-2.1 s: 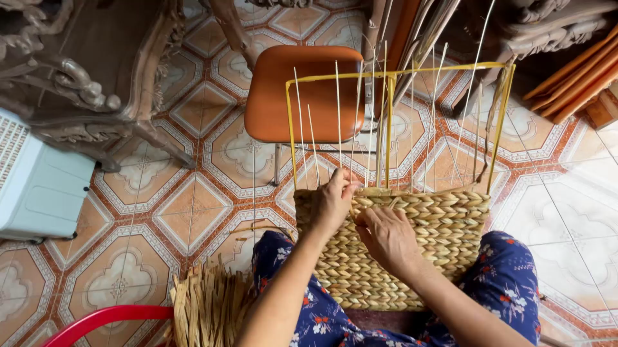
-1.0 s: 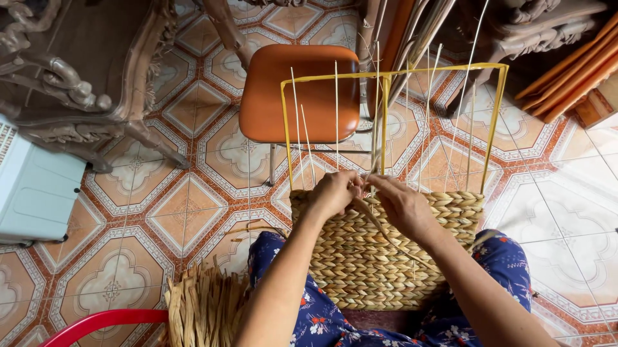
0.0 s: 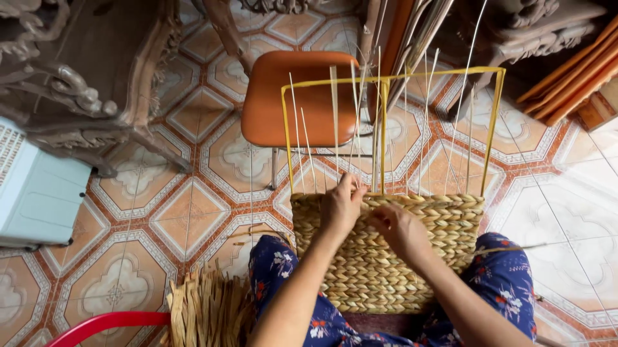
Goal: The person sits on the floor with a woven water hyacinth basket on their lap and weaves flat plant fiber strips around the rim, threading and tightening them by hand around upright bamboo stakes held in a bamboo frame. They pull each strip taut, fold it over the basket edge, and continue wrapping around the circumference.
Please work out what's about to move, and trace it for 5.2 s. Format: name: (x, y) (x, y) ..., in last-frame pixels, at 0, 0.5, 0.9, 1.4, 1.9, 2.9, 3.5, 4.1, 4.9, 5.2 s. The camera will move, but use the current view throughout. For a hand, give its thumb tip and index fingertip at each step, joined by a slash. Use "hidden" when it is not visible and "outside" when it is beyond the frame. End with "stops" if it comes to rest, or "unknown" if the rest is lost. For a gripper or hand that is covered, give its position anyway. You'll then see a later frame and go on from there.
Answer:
dried water hyacinth strip: (415, 236) (416, 174) (416, 175) (394, 167) (418, 193) (419, 200) (408, 194) stops
left hand: (363, 187)/(356, 182) (359, 187)/(357, 189) (361, 185)/(362, 188) (364, 185)/(363, 185) (376, 189)/(378, 187) (376, 193)/(374, 190) (372, 181)/(370, 184) (371, 188)/(367, 186) (289, 194)/(296, 192) (287, 204)/(286, 196)
right hand: (371, 220)/(374, 216) (381, 189)/(379, 188) (380, 175)/(375, 177) (410, 181)/(404, 154) (402, 199)/(408, 193) (378, 194)/(374, 177) (391, 177)/(387, 171) (413, 191)/(411, 190) (435, 206)/(444, 206) (437, 202)/(442, 207)

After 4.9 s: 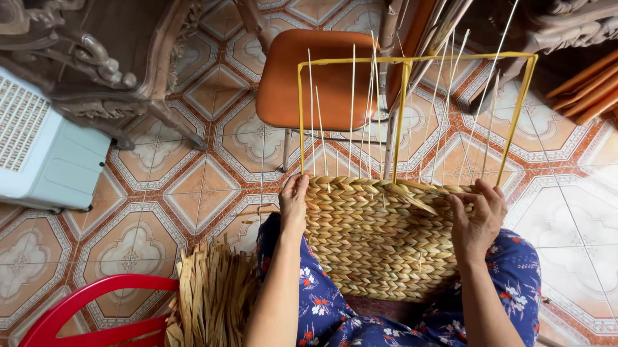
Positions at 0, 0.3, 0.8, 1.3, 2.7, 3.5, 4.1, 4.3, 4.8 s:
dried water hyacinth strip: hidden hidden hidden (198, 277) (579, 274) (463, 205) (466, 209) (466, 208) (467, 179)
left hand: (304, 177)/(311, 175) (301, 185)/(301, 177) (208, 276)/(205, 269) (217, 296)/(215, 295) (385, 187)/(385, 182) (380, 176)/(383, 183) (380, 183)/(383, 179) (383, 186)/(384, 170) (397, 176)/(394, 179)
right hand: (451, 197)/(460, 197) (453, 193)/(458, 198) (459, 195)/(464, 198) (455, 196)/(460, 198) (592, 239)/(591, 230) (397, 176)/(400, 174) (403, 175)/(407, 173) (404, 207)/(413, 198) (422, 193)/(419, 182)

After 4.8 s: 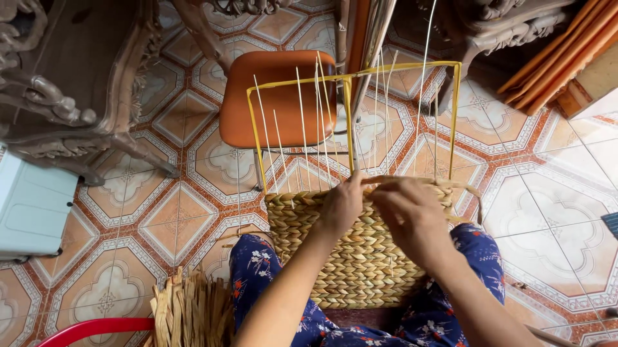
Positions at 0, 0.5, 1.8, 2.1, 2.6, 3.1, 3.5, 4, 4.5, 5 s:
dried water hyacinth strip: (425, 181) (412, 143) (400, 187) (418, 172) (426, 159) (403, 193) (411, 197) (422, 137) (423, 140) (411, 193)
left hand: (363, 184)/(361, 187) (353, 190)/(354, 186) (374, 191)/(377, 189) (371, 183)/(365, 188) (369, 185)/(371, 182) (379, 186)/(379, 188) (377, 181)/(370, 169) (379, 184)/(374, 189) (383, 182)/(381, 182) (387, 180)/(391, 182)
right hand: (378, 202)/(375, 191) (367, 177)/(368, 173) (391, 195)/(388, 183) (385, 186)/(388, 183) (418, 186)/(410, 189) (401, 192)/(406, 189) (398, 220)/(405, 212) (400, 191)/(397, 181) (429, 178)/(419, 177) (425, 192)/(429, 190)

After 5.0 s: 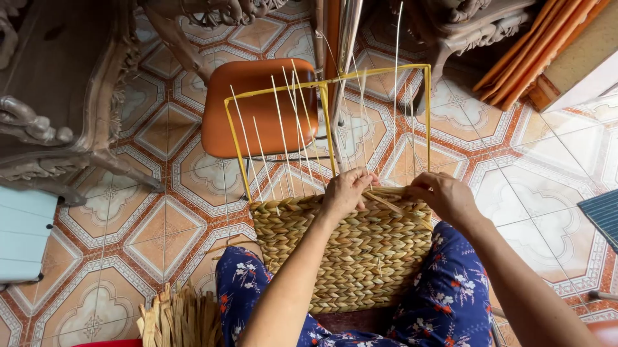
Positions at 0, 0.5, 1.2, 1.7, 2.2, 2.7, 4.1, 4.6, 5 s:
dried water hyacinth strip: (396, 192) (399, 190) (411, 157) (406, 197) (399, 196) (398, 198) (410, 187) stops
left hand: (371, 180)/(376, 182) (376, 194)/(373, 172) (376, 186)/(374, 181) (382, 191)/(385, 191) (385, 184)/(390, 183) (335, 203)/(337, 191) (193, 311)/(194, 305) (202, 311)/(199, 302) (178, 290)/(180, 284)
right hand: (409, 190)/(413, 188) (388, 202)/(389, 192) (385, 172)/(382, 161) (423, 185)/(417, 173) (402, 197)/(403, 183) (413, 195)/(416, 189) (481, 211)/(476, 209) (467, 218)/(460, 215) (472, 221)/(465, 218)

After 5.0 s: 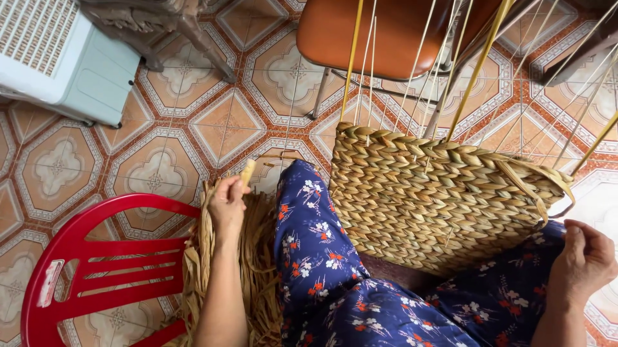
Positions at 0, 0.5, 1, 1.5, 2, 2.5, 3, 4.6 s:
long dried water hyacinth strip: hidden hidden hidden (236, 202) (256, 163) (297, 136) (535, 214) (594, 266)
flat tan fiber strip: hidden hidden hidden hidden hidden hidden (483, 165) outside
left hand: (238, 183)/(241, 178) (227, 221)/(224, 213) (240, 202)/(243, 198) (249, 176)/(250, 174) (254, 152)/(251, 152) (351, 40)/(351, 34) (533, 222)/(536, 202) (487, 222)/(495, 220)
right hand: (576, 238)/(568, 232) (576, 231)/(568, 228) (577, 237)/(569, 232) (579, 238)/(572, 233) (574, 236)/(567, 231) (570, 214)/(564, 206) (586, 220)/(582, 204) unknown

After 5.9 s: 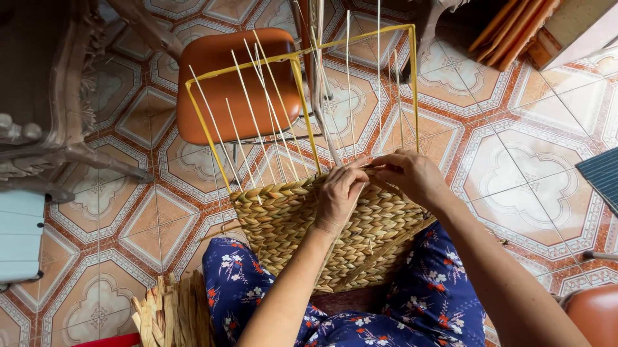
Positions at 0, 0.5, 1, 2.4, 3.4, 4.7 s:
long dried water hyacinth strip: (375, 170) (426, 189) (426, 145) (397, 177) (412, 150) (416, 174)
left hand: (366, 180)/(363, 177) (366, 164)/(362, 162) (376, 170)/(378, 165) (366, 166)/(365, 161) (382, 167)/(381, 161) (390, 166)/(386, 159)
right hand: (379, 174)/(378, 164) (382, 186)/(391, 180) (433, 143)/(430, 138) (400, 194)/(411, 182) (395, 157)/(392, 150) (420, 168)/(418, 165)

